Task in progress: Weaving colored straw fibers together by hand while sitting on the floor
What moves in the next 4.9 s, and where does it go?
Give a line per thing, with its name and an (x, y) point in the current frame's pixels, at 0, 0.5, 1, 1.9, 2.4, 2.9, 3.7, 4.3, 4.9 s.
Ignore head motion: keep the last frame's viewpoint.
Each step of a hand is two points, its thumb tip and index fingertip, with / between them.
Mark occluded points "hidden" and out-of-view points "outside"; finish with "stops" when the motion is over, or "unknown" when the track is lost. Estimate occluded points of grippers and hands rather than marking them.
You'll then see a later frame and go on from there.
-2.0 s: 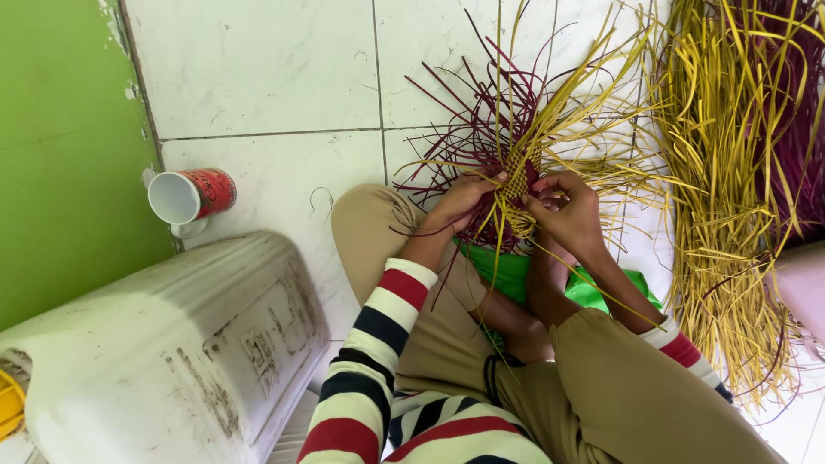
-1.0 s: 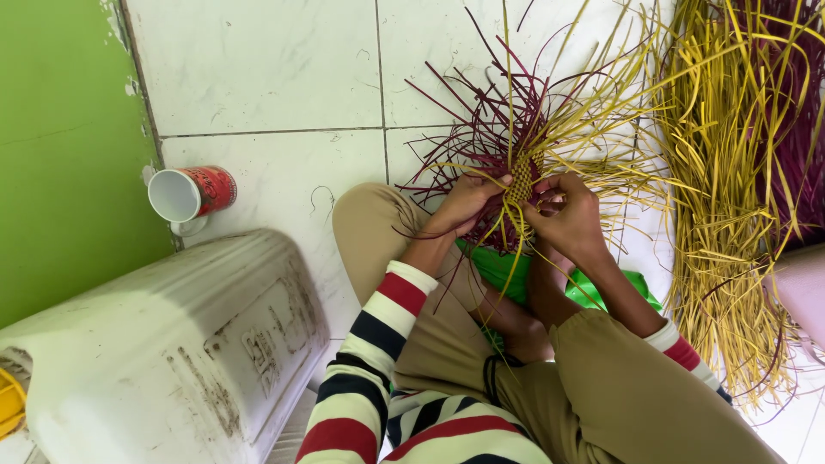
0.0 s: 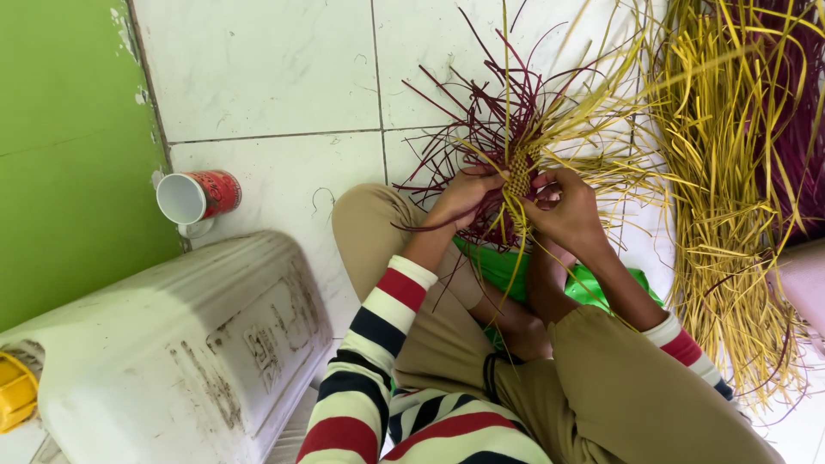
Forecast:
left hand: (516, 169)/(513, 172) (502, 180)/(503, 179) (504, 194)/(503, 193) (500, 202)/(503, 192) (498, 195)/(501, 194) (495, 195)/(500, 192) (504, 199)/(503, 191) (502, 190)/(502, 184) (507, 189)/(503, 191)
right hand: (521, 200)/(538, 187) (519, 199)/(537, 183) (514, 203)/(529, 182) (511, 191)/(524, 178) (506, 210)/(500, 194) (510, 190)/(510, 185) (501, 213)/(512, 207) (504, 211)/(516, 203) (514, 195)/(516, 190)

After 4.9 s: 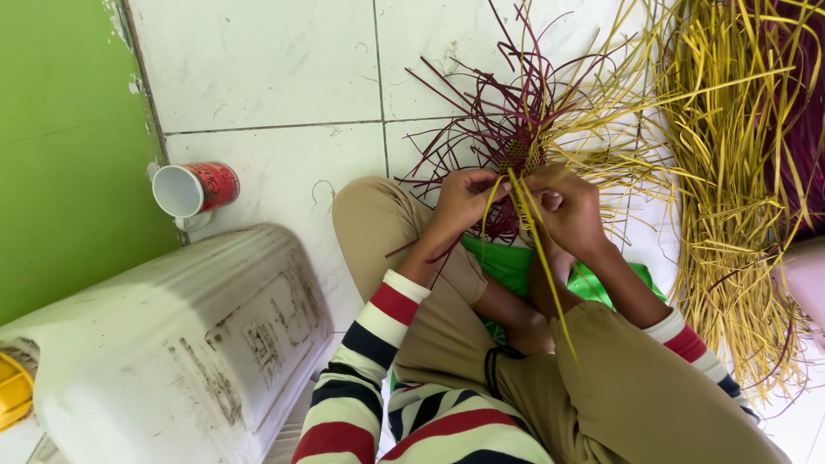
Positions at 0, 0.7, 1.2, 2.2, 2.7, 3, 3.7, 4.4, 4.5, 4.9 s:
left hand: (511, 184)/(507, 186) (512, 189)/(508, 182) (508, 186)/(506, 182) (526, 245)/(515, 247) (515, 194)/(500, 183) (517, 193)/(505, 185) (503, 192)/(502, 188) (513, 191)/(508, 184) stops
right hand: (519, 191)/(521, 185) (529, 185)/(525, 171) (522, 188)/(511, 178) (528, 170)/(528, 166) (529, 169)/(526, 167) (558, 142)/(556, 139) (517, 186)/(511, 175) (522, 183)/(520, 176) stops

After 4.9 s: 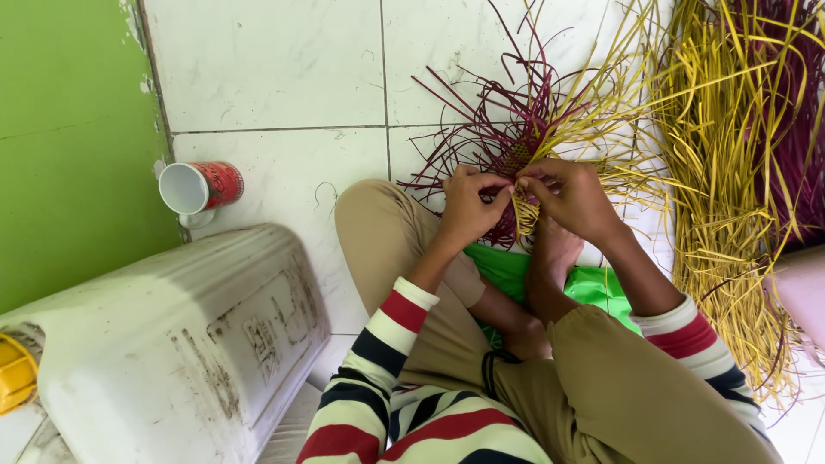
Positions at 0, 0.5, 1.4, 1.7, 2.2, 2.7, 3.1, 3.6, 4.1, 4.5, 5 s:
right hand: (523, 181)/(521, 175) (522, 183)/(517, 175) (523, 208)/(526, 200) (531, 199)/(530, 191) (526, 191)/(528, 194) (525, 205)/(526, 198) (526, 213)/(519, 201) (526, 190)/(519, 182) (525, 174)/(533, 171) (512, 205)/(524, 198) (533, 190)/(527, 179)

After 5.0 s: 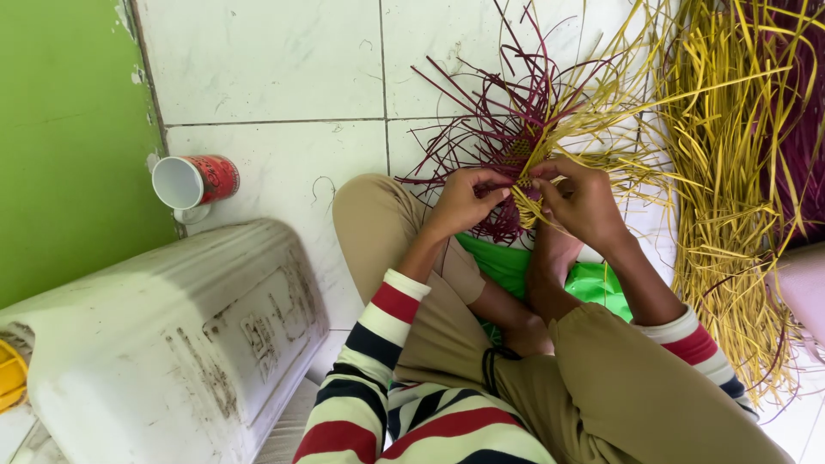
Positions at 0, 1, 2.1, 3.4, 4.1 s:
right hand: (536, 185)/(530, 174) (523, 196)/(524, 188) (519, 180)/(514, 176) (526, 195)/(526, 193) (521, 176)/(533, 173)

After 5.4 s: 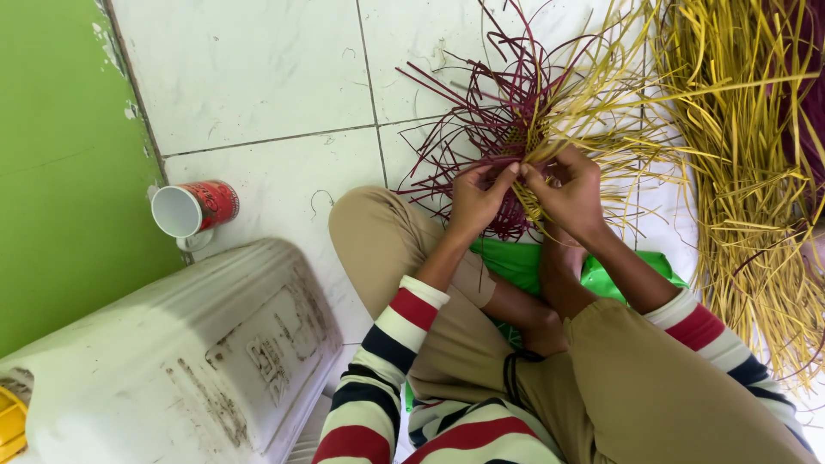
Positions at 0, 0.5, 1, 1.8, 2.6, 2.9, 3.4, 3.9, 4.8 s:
left hand: (519, 165)/(519, 164) (526, 164)/(522, 161) (521, 161)/(520, 158) (532, 156)/(527, 153) (527, 157)/(526, 148) (526, 157)/(526, 147) (529, 156)/(529, 159) (543, 149)/(534, 147) (529, 176)/(522, 168)
right hand: (523, 167)/(530, 160) (525, 206)/(508, 207) (526, 163)/(530, 158) (529, 150)/(529, 143) (540, 126)/(548, 135) (524, 149)/(529, 139) (540, 178)/(512, 178) (508, 191)/(539, 187) (583, 228)/(574, 218)

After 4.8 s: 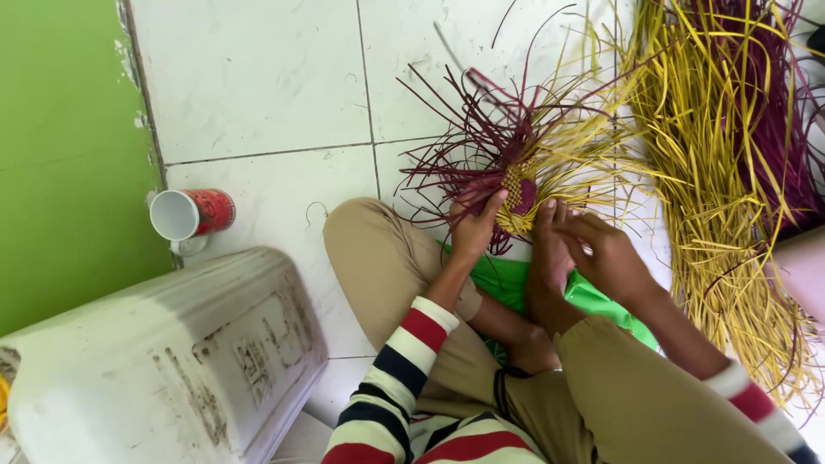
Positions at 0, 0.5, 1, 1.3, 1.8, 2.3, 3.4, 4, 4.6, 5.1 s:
left hand: (511, 190)/(505, 183) (509, 178)/(509, 171) (505, 181)/(507, 174) (500, 183)/(505, 176) (506, 181)/(503, 171) (510, 181)/(508, 171) (513, 176)/(511, 169) (507, 170)/(508, 166) (500, 181)/(506, 174) (518, 170)/(504, 170)
right hand: (560, 239)/(552, 230) (511, 169)/(499, 163) (504, 162)/(513, 161) (503, 181)/(510, 178) (517, 191)/(507, 189) (522, 170)/(528, 167) (511, 172)/(515, 173) (519, 190)/(525, 203) (488, 209)/(490, 201) (728, 142)/(639, 162)

